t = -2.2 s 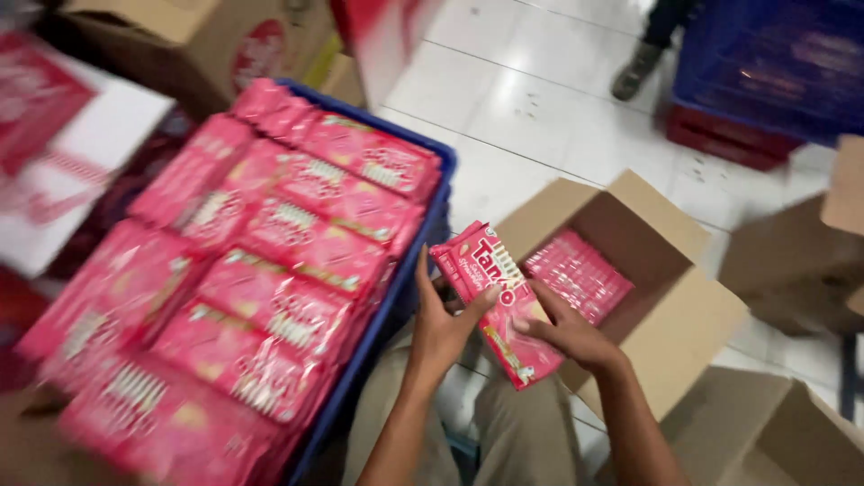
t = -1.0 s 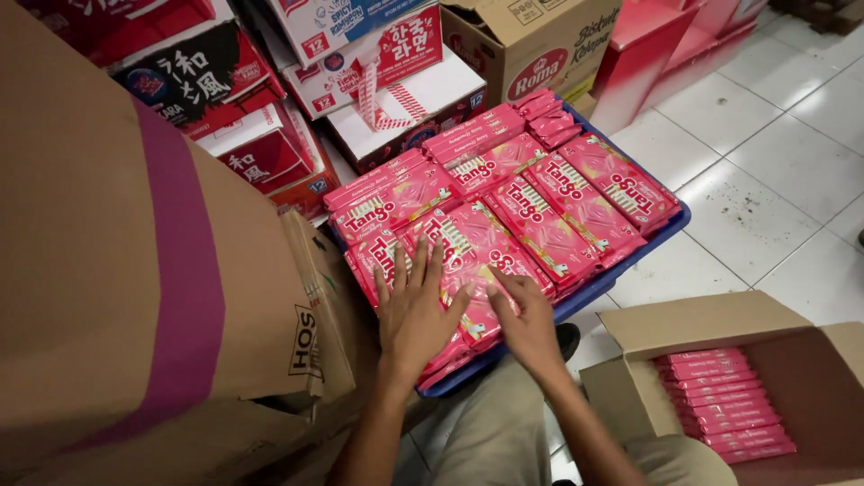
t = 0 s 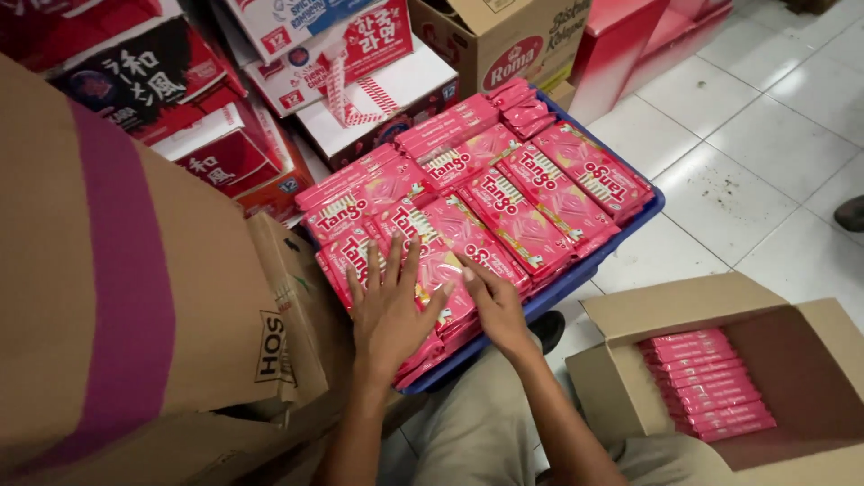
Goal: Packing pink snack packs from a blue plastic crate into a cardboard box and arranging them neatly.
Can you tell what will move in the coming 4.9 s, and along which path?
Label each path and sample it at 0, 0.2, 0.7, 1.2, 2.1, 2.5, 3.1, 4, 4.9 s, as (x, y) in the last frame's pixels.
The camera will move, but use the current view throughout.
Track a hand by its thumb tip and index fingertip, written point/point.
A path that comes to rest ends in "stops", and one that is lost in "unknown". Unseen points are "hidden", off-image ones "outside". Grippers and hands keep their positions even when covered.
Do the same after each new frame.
stack of pink Tango wafer packs: (726, 421) (726, 421) (726, 421) (726, 421) (726, 421) (721, 441) (671, 415) (710, 332) (490, 265)
left hand: (450, 286)/(415, 241) (451, 288)/(419, 242) (632, 354)/(646, 340) (692, 370)/(708, 365) (667, 368)/(683, 360) (663, 371)/(675, 364) (682, 371)/(675, 360) (759, 366)/(694, 295) (466, 238)/(444, 201)
right hand: (466, 270)/(454, 249) (478, 271)/(461, 255) (702, 382)/(695, 370) (666, 397)/(661, 392) (693, 437)/(703, 437) (678, 444)/(672, 450) (714, 412)/(703, 423) (689, 390)/(800, 405) (529, 274)/(537, 275)

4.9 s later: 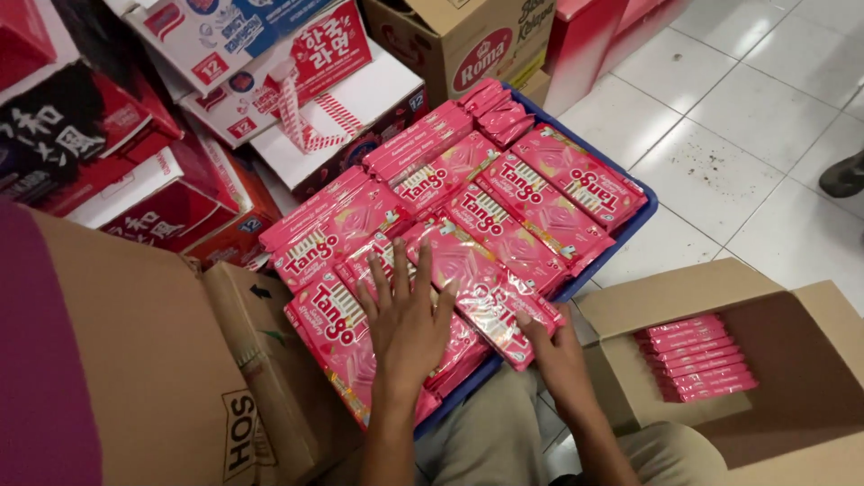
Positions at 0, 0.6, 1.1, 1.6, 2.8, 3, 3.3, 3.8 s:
stack of pink Tango wafer packs: (481, 288) (457, 277) (448, 271) (456, 261) stops
stack of pink Tango wafer packs: (710, 382) (710, 382) (710, 382) (710, 382) (710, 382) (707, 389) (674, 397) (717, 394)
left hand: (452, 285)/(424, 242) (461, 286)/(425, 246) (460, 285)/(424, 244) (470, 294)/(436, 248) (669, 354)/(666, 330) (668, 357)/(666, 332) (666, 364)/(669, 341) (659, 365)/(649, 365)
right hand: (525, 314)/(533, 311) (550, 298)/(558, 272) (499, 280)/(488, 268) (563, 323)/(560, 299) (679, 394)/(678, 403) (676, 400)/(674, 407) (653, 411)/(650, 418) (772, 412)/(766, 425)

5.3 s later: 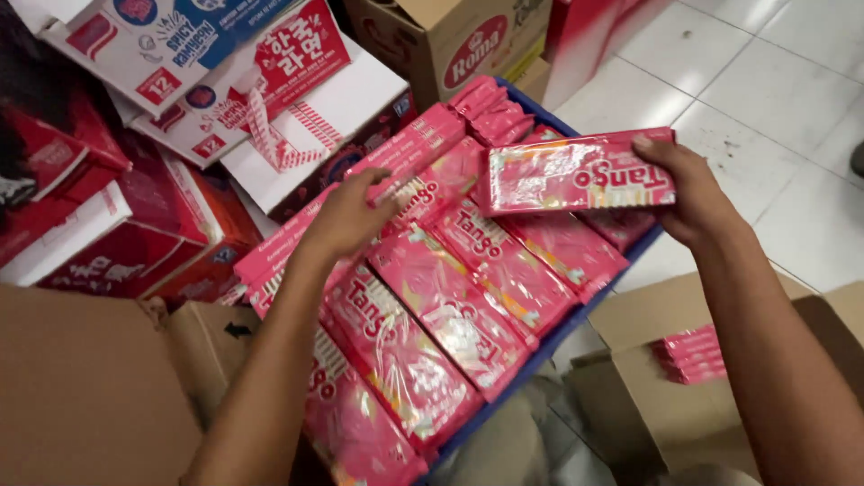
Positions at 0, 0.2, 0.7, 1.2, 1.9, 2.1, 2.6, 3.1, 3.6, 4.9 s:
stack of pink Tango wafer packs: (578, 173) (532, 139) (470, 151) (445, 176) (432, 177) (441, 163) stops
stack of pink Tango wafer packs: (698, 364) (698, 364) (698, 364) (698, 364) (698, 364) (698, 364) (698, 364) (698, 364) (698, 364) (677, 415)
left hand: (405, 194)/(391, 171) (380, 202)/(375, 170) (377, 210)/(374, 172) (384, 213)/(376, 172) (394, 218)/(379, 176) (389, 202)/(376, 167) (678, 222)/(683, 184) (732, 355)/(738, 344) (690, 356)/(687, 341) (681, 376)/(663, 362)
right hand: (637, 147)/(629, 155) (574, 103)/(566, 124) (481, 101)/(503, 121) (448, 149)/(475, 126) (441, 147)/(451, 114) (448, 166)/(456, 133) (717, 334)/(710, 316) (694, 442)/(697, 437) (679, 392)/(681, 393) (706, 406)/(697, 413)

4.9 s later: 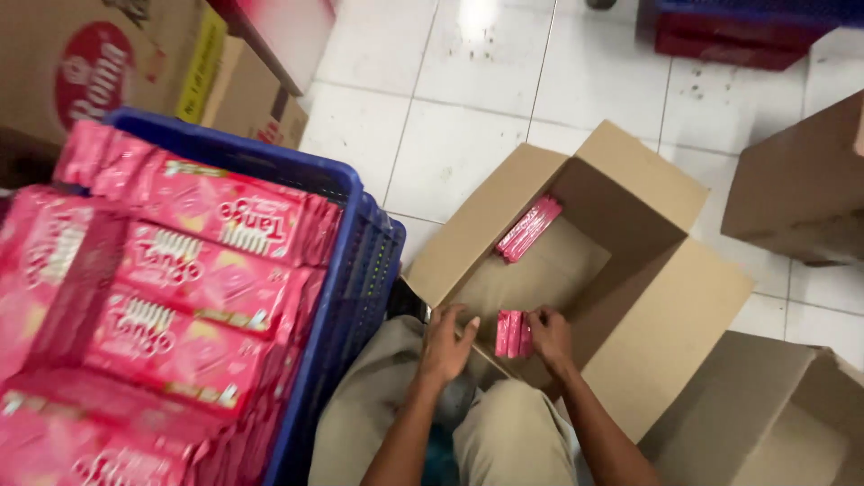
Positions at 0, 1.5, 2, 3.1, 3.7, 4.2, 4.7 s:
stack of pink Tango wafer packs: (513, 333) (346, 431) (172, 458) (57, 403) (95, 373) stops
left hand: (477, 315)/(467, 304) (279, 431)/(238, 369) (162, 459)/(23, 426) (112, 423)/(41, 391) (429, 345)/(418, 295) (460, 279)/(456, 243) (452, 281)/(455, 248)
right hand: (531, 313)/(529, 321) (472, 404)/(434, 385) (255, 426)/(275, 406) (134, 381)/(248, 300) (483, 311)/(486, 298) (527, 252)/(548, 256) (524, 215)/(522, 224)

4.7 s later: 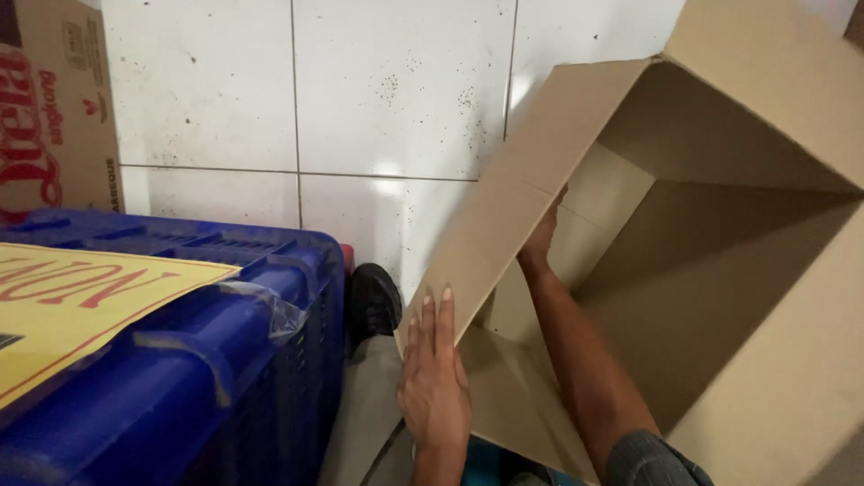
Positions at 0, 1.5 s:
right hand: (550, 184)/(538, 185) outside

